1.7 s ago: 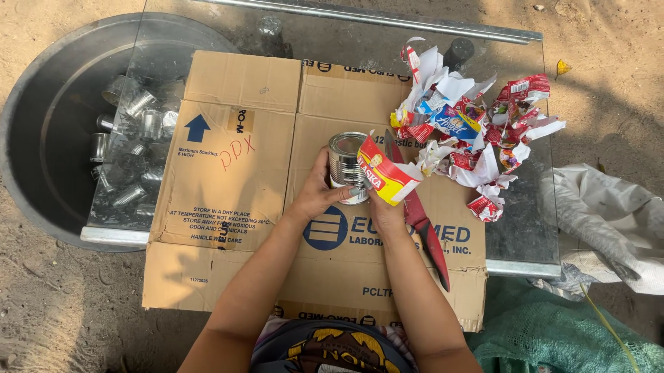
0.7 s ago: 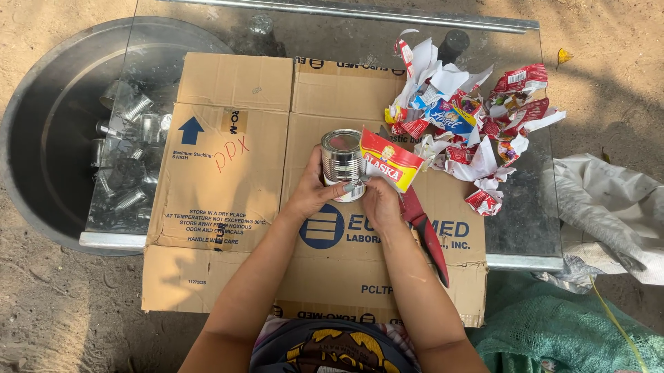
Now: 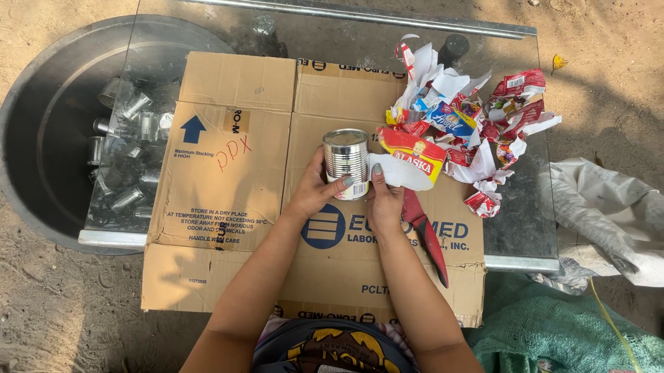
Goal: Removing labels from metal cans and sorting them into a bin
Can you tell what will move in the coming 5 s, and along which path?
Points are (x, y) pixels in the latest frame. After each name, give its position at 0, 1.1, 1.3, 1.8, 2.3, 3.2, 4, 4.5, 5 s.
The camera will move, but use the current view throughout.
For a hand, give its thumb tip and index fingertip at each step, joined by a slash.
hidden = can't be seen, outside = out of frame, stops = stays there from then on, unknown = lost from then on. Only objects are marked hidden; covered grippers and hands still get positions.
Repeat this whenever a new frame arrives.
red and yellow Alaska paper label: (408, 162) (409, 166) (413, 165) (418, 172) (417, 175) (421, 184) (406, 215) (404, 242) (405, 230)
left hand: (353, 182)/(342, 149) (356, 191)/(336, 146) (356, 189)/(337, 147) (355, 192)/(340, 151) (351, 181)/(340, 146) (344, 177)/(334, 148) (347, 195)/(337, 153) (347, 190)/(335, 149) (345, 183)/(337, 149)
right hand: (375, 168)/(382, 154) (371, 174)/(377, 160) (373, 173)/(382, 158) (372, 174)/(378, 161) (366, 173)/(372, 154) (358, 176)/(368, 151) (358, 178)/(360, 161) (361, 171)/(365, 168) (367, 162)/(382, 160)

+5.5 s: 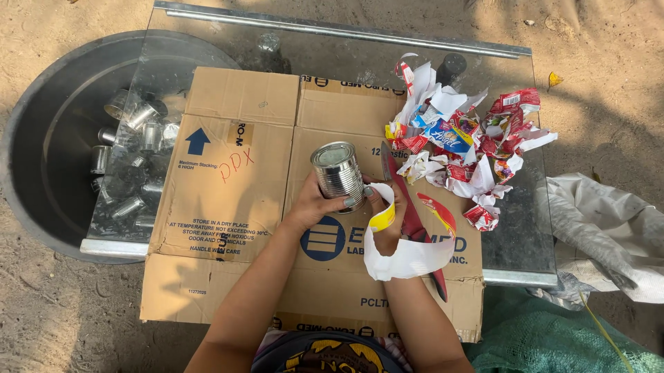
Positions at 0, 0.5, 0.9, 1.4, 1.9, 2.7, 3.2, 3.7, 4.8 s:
tall ribbed silver can: (338, 175) (334, 174) (331, 169) (330, 169) (325, 167) (328, 164) (324, 158) (334, 205) (345, 173)
red and yellow Alaska paper label: (396, 257) (401, 252) (396, 264) (346, 272) (334, 260) (313, 264) (313, 264) (379, 213) (330, 212)
left hand: (356, 206)/(344, 164) (349, 202)/(339, 162) (337, 193)/(328, 159) (329, 187)/(329, 155) (314, 174)/(325, 162) (336, 187)/(321, 150) (328, 177)/(317, 148) (313, 204)/(333, 200) (348, 181)/(352, 163)
right hand: (367, 186)/(370, 184) (372, 175)/(372, 178) (360, 188)/(369, 176) (375, 183)/(379, 173) (370, 194)/(380, 193) (348, 190)/(360, 182) (362, 189)/(369, 192) (402, 182)/(413, 166) (337, 211)/(378, 164)

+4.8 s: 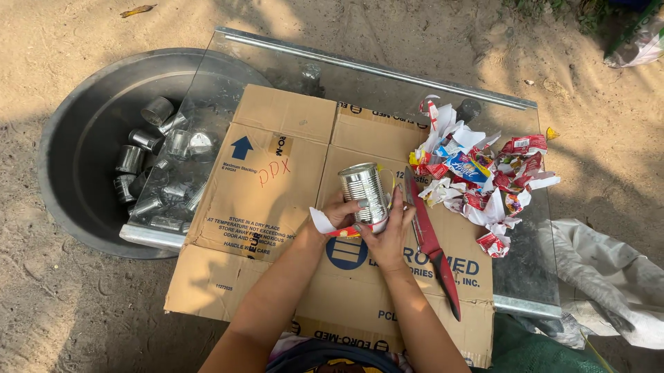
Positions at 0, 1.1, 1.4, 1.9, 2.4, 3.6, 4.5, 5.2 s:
tall ribbed silver can: (364, 194) (381, 229) (373, 239) (370, 234) (369, 229) (367, 199) (368, 200) (271, 215)
red and yellow Alaska paper label: (348, 228) (407, 235) (409, 218) (430, 227) (396, 240) hidden hidden hidden
left hand: (366, 202)/(370, 186) (365, 244)/(385, 220) (354, 251)/(380, 228) (356, 251)/(387, 227) (349, 241)/(368, 224) (365, 206)/(373, 193) (360, 203)/(369, 194) (267, 220)/(263, 203)
right hand: (354, 228)/(396, 189) (429, 217)/(416, 199) (409, 207)/(405, 220) (419, 216)/(417, 235) (405, 212)/(395, 194) (467, 207)/(438, 225) (433, 205)/(431, 186) (301, 223)/(301, 196)

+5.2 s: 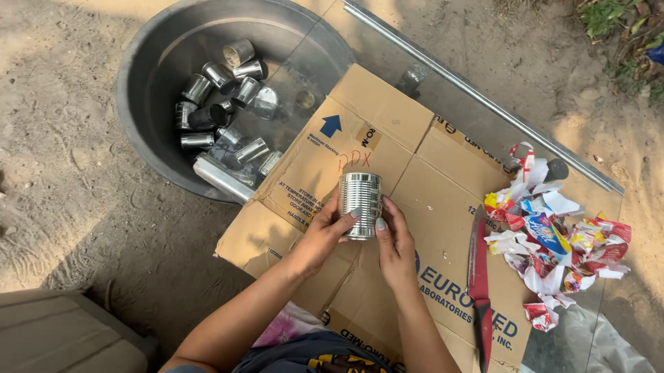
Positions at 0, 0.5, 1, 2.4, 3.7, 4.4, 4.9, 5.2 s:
tall ribbed silver can: (360, 205) (217, 142) (165, 116) hidden hidden hidden hidden hidden
left hand: (364, 211)/(349, 189) (189, 139)/(200, 132) (216, 154)/(214, 139) outside outside outside outside outside
right hand: (380, 222)/(385, 196) (261, 137)/(250, 125) (345, 168)/(342, 128) outside outside outside outside outside

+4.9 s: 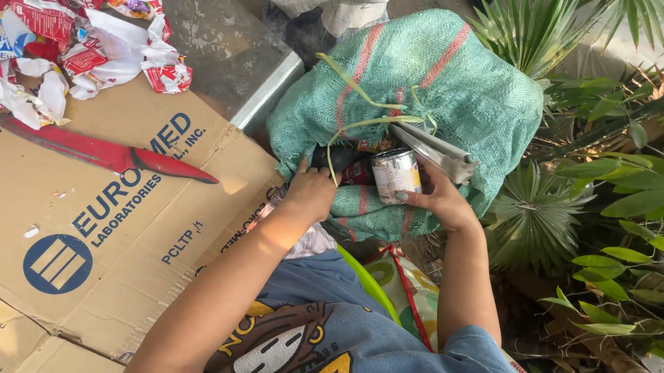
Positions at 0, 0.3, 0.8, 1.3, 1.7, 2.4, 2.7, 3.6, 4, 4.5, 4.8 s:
short can with purple and yellow label: (396, 175) (384, 179) (386, 175) (392, 169) (379, 167) (344, 163) (342, 162) (341, 161) (347, 160) (358, 168) (353, 173)
green woven sack of cans: (407, 122) (411, 125) (408, 125) (416, 126) (411, 127) (394, 126) (387, 131) (385, 128) (384, 134) (380, 137) (364, 113)
left hand: (320, 196)/(334, 176) (335, 182)/(344, 128) (362, 151)/(350, 100) (366, 169)/(358, 135) (395, 169)/(371, 153) (363, 163)/(337, 153) (360, 161)/(335, 153) (361, 161)/(334, 143) (363, 166)/(336, 149) (374, 179)/(348, 150) (362, 203)/(341, 150)
right hand: (402, 200)/(414, 157) (389, 198)/(399, 155) (392, 195)/(401, 154) (396, 193)/(405, 155) (393, 198)/(403, 158) (411, 174)/(408, 169) (389, 176)/(400, 170) (464, 112)/(501, 93) (453, 123)/(479, 102) (477, 129)/(477, 115) (569, 192)/(553, 182)

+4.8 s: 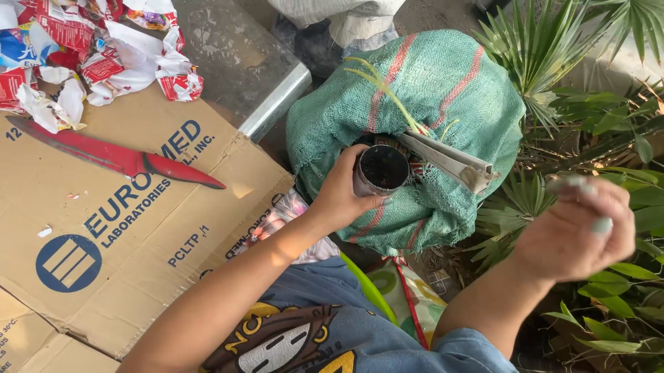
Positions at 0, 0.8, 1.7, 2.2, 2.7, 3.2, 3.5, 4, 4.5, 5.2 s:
short can with purple and yellow label: (380, 171) (62, 209) (41, 185) (10, 199) (33, 190) (47, 191) (48, 189) (15, 186) (48, 185) (70, 208)
red kitchen knife: (123, 161) (123, 161) (123, 161) (123, 161) (123, 161) (123, 161) (123, 161) (108, 163) (23, 207) outside
left hand: (382, 201)/(367, 149) (28, 214)/(36, 189) (25, 193)/(46, 170) outside/(20, 178) (32, 195)/(63, 172) (45, 200)/(68, 175) (31, 194)/(65, 171) outside/(20, 179) outside/(12, 187) (118, 222)/(45, 209)
right hand: (591, 207)/(577, 196) (107, 245)/(60, 163) (71, 203)/(31, 162) (53, 217)/(19, 185) (28, 222)/(1, 173) (33, 221)/(16, 168) (44, 220)/(25, 169) (172, 168)/(164, 136) (127, 176)/(84, 145) (79, 187)/(26, 165)

